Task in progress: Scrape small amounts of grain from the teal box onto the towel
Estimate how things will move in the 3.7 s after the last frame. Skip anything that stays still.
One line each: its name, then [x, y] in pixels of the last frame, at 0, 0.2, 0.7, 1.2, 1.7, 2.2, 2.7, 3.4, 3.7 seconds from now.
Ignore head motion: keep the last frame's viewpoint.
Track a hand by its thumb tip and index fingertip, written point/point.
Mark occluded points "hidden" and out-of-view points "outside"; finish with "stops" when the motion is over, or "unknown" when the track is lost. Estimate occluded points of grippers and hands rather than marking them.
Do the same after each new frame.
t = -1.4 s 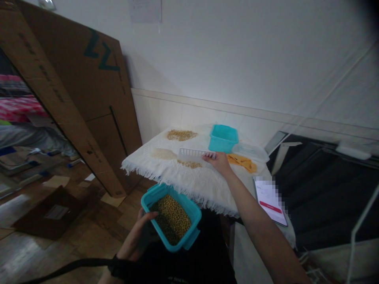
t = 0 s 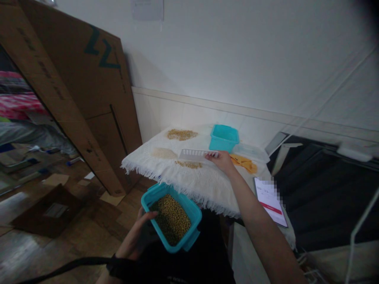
white slotted plastic scraper: [198, 155] [197, 157] [193, 159] [192, 160] [210, 152] [207, 165] [212, 172] [206, 181] [200, 180]
right hand: [203, 156]/[206, 159] [201, 157]/[204, 160] [197, 159]/[197, 160] [195, 160]/[197, 161] [214, 156]/[217, 160] [213, 168]/[212, 168] [217, 178]/[217, 178] [211, 190]/[209, 188] [206, 191]/[204, 189]

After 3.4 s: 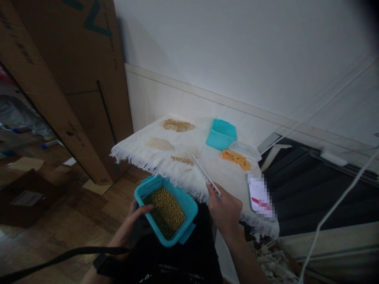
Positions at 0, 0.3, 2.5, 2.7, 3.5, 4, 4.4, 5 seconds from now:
teal plastic box of beans: [166, 211] [166, 210] hidden hidden [160, 204] [159, 203] [157, 203] [155, 202]
white slotted plastic scraper: [205, 176] [199, 175] [198, 184] [198, 183] [198, 170] [199, 172] [194, 178] [186, 157]
right hand: [210, 185]/[207, 183] [205, 186]/[202, 183] [205, 190]/[201, 189] [204, 191]/[200, 190] [203, 175]/[202, 176] [203, 178]/[202, 179] [200, 183]/[197, 184] [191, 161]/[190, 163]

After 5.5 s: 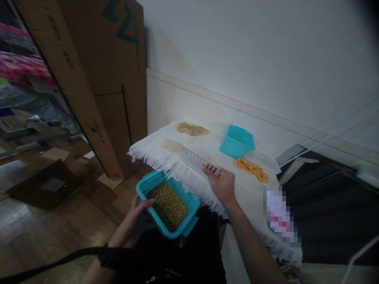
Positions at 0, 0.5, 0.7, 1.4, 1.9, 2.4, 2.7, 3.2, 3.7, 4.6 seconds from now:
white slotted plastic scraper: [200, 162] [200, 159] [199, 161] [198, 160] [198, 159] [197, 163] [198, 170] [208, 167] [204, 166] [201, 166]
right hand: [204, 166]/[203, 168] [204, 164]/[203, 166] [203, 165]/[202, 167] [203, 165]/[202, 167] [202, 164]/[202, 169] [202, 167]/[201, 170] [203, 174]/[200, 174] [212, 172]/[211, 172] [209, 170]/[207, 169] [206, 171]/[204, 171]

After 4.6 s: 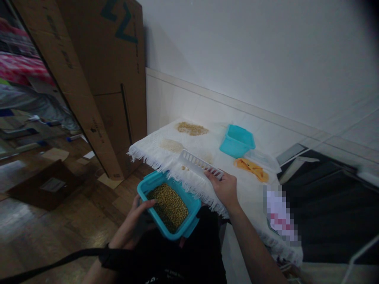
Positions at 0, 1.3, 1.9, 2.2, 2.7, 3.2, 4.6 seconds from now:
white slotted plastic scraper: [201, 166] [194, 177] [210, 165] [209, 166] [209, 168] [208, 168] [202, 174]
right hand: [206, 171]/[204, 170] [200, 183]/[196, 183] [214, 170]/[213, 171] [214, 171]/[212, 171] [214, 174]/[212, 174] [214, 173]/[212, 174] [207, 179]/[205, 179]

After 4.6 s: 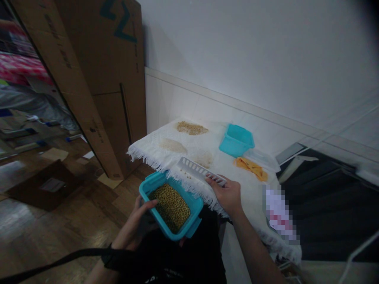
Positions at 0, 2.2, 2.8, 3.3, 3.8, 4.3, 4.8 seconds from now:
white slotted plastic scraper: [202, 174] [211, 169] [209, 167] [207, 168] [213, 173] [220, 182] [220, 188]
right hand: [207, 179]/[205, 179] [217, 173]/[216, 176] [214, 171]/[214, 174] [212, 171]/[212, 173] [219, 178]/[218, 179] [227, 188]/[224, 190] [226, 193]/[223, 192]

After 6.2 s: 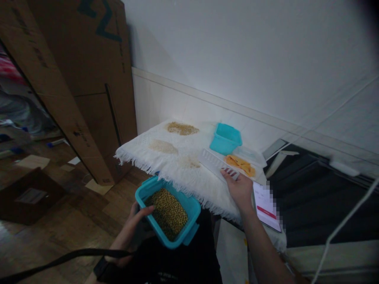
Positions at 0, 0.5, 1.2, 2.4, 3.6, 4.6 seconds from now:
white slotted plastic scraper: [219, 166] [221, 166] [218, 172] [214, 172] [213, 174] [208, 177]
right hand: [223, 169]/[223, 173] [223, 169]/[223, 173] [223, 176]/[224, 179] [219, 176]/[219, 182] [219, 179]/[219, 184] [215, 181]/[214, 184]

